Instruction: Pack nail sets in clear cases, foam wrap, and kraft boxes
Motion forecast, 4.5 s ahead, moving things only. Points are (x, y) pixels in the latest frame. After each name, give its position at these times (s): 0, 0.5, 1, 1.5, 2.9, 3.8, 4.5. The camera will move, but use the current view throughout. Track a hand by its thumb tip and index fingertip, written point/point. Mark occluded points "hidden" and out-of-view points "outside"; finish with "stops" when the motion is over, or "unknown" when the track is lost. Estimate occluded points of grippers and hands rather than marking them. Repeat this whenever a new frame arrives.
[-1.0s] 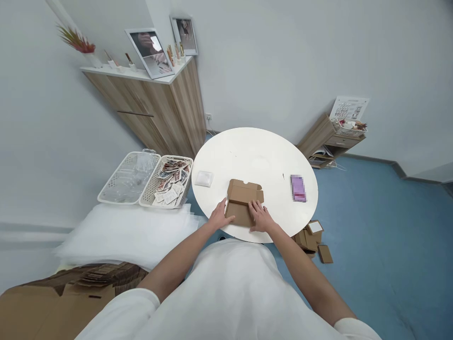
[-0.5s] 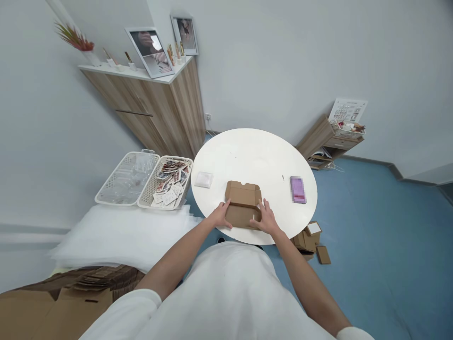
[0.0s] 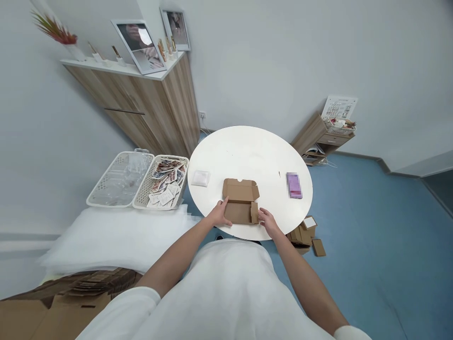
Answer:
kraft cardboard box: (241, 201) (240, 202) (243, 203) (250, 195) (258, 186) stops
white foam-wrapped nail case: (200, 178) (200, 178) (200, 178) (200, 178) (200, 178) (201, 180) (237, 186)
left hand: (233, 226)/(228, 197) (233, 228)/(228, 198) (237, 226)/(226, 201) (241, 213)/(234, 201) (206, 189)/(196, 182) (199, 188)/(194, 179) (232, 195)/(230, 184)

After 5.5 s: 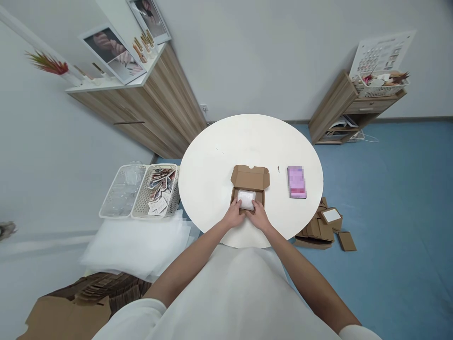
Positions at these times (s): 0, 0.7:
left hand: (244, 216)/(242, 200) (227, 181)/(225, 179)
right hand: (248, 212)/(251, 200) (272, 187)/(274, 185)

